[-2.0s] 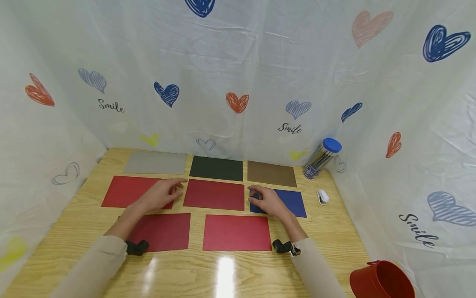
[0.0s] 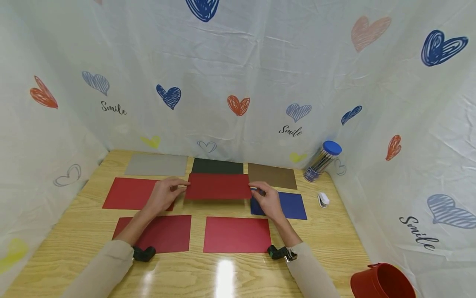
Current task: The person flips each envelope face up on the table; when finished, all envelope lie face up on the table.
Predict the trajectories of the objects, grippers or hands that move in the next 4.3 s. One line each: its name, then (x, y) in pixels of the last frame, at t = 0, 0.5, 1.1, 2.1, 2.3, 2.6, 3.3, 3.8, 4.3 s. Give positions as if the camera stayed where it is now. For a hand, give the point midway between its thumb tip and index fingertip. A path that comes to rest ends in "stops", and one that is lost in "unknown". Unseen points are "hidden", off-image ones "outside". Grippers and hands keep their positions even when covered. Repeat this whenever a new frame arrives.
dark red envelope: (218, 186) (219, 188) (219, 187) (217, 195) (216, 195) stops
left hand: (184, 189) (183, 190) (183, 187) (185, 194) (184, 195) (184, 197) (184, 198) (186, 176) (185, 173)
right hand: (248, 189) (249, 190) (248, 191) (242, 198) (241, 199) (241, 201) (241, 202) (243, 181) (240, 177)

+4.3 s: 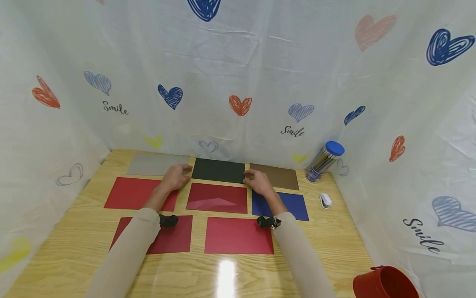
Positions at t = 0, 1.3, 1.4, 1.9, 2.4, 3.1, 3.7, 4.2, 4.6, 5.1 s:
left hand: (187, 173) (188, 169) (190, 169) (188, 171) (188, 168) (191, 171) (190, 173) (187, 171) (189, 170) (191, 162)
right hand: (242, 177) (243, 179) (243, 179) (244, 180) (244, 180) (242, 182) (243, 182) (243, 176) (245, 175) (248, 169)

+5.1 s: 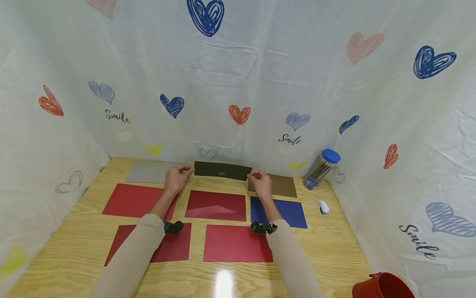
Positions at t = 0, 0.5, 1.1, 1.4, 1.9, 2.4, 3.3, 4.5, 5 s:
dark green envelope: (222, 171) (222, 174) (221, 178) stops
left hand: (191, 169) (193, 172) (191, 179) (192, 183) (192, 181) (183, 180) (105, 200) (102, 204) (100, 204)
right hand: (247, 176) (244, 177) (240, 185) (240, 188) (240, 187) (229, 189) (176, 207) (173, 203) (174, 200)

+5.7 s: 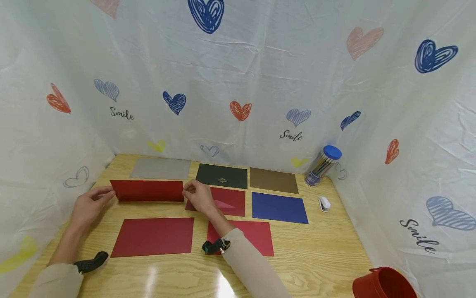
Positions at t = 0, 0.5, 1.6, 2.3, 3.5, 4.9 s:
left hand: (109, 193) (112, 193) (116, 197) (115, 190) (124, 173) (122, 178)
right hand: (179, 193) (177, 198) (175, 204) (180, 190) (180, 182) (186, 175)

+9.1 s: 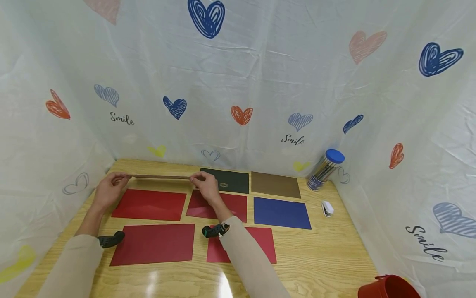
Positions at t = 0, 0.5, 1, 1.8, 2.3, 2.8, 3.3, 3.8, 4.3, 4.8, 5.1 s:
left hand: (123, 178) (122, 177) (123, 177) (126, 179) (128, 179) (129, 180) (131, 181) (134, 174) (179, 183) (221, 202) (240, 209)
right hand: (186, 179) (187, 178) (187, 179) (186, 182) (187, 183) (185, 186) (185, 188) (194, 183) (233, 191) (271, 204) (300, 210)

